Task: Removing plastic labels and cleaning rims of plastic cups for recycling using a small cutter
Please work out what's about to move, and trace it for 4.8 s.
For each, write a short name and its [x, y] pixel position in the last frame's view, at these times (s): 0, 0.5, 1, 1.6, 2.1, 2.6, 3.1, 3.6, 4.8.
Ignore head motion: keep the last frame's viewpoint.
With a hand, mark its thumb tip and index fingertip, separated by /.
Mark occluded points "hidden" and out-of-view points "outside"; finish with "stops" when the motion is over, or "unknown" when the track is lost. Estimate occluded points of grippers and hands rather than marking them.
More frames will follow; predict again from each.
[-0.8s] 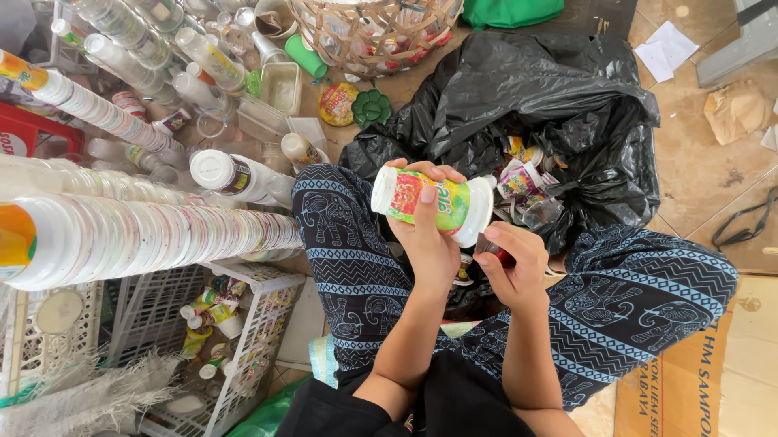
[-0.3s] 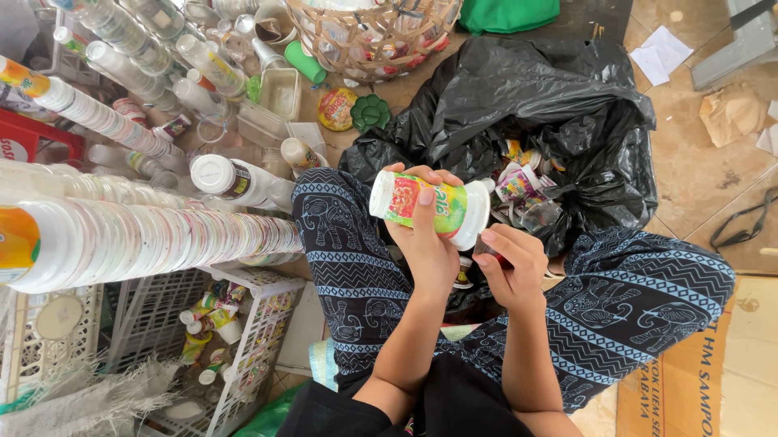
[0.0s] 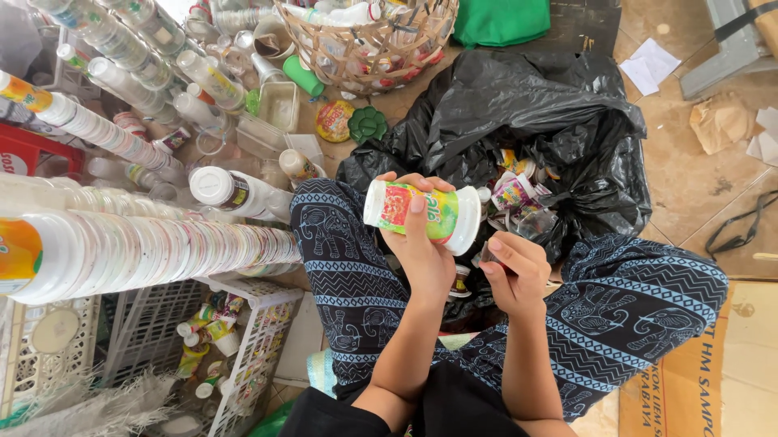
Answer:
green and red labeled plastic cup: [423, 212] [431, 214] [433, 213] [434, 212] [427, 218] [438, 212] [452, 214] [466, 215] [469, 211]
small red-handled cutter: [497, 257] [490, 262] [490, 263] [496, 256] [516, 256] [494, 266] [501, 265] stops
left hand: [420, 199]/[394, 178] [428, 203]/[401, 173] [431, 204]/[406, 172] [447, 202]/[401, 179] [438, 212]/[392, 182] [408, 200]/[422, 166] [439, 199]/[439, 164] [454, 199]/[451, 172] [463, 193]/[461, 173]
right hand: [483, 260]/[487, 238] [481, 268]/[477, 249] [483, 269]/[475, 250] [498, 259]/[485, 231] [511, 259]/[509, 237] [477, 269]/[492, 242] [484, 270]/[498, 245] [494, 267]/[505, 244] [485, 268]/[501, 234]

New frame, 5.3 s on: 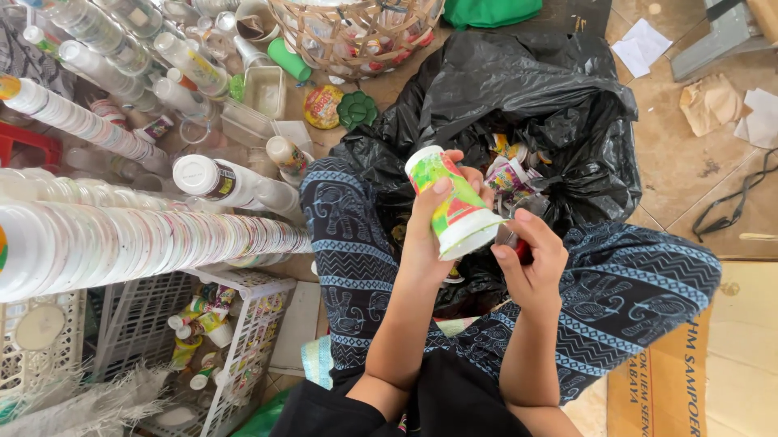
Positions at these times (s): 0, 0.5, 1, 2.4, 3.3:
green and red labeled plastic cup: [451, 203] [461, 200] [437, 207] [436, 211] [429, 205]
small red-handled cutter: [514, 240] [520, 234] [492, 244] [494, 234] [490, 229]
left hand: [443, 182]/[459, 157] [429, 170]/[453, 150] [403, 187]/[423, 166] [408, 186]/[415, 172] [401, 180]/[409, 165]
right hand: [494, 245]/[511, 215] [500, 234]/[518, 205] [471, 248]/[479, 229] [482, 237]/[489, 238] [477, 231]/[494, 242]

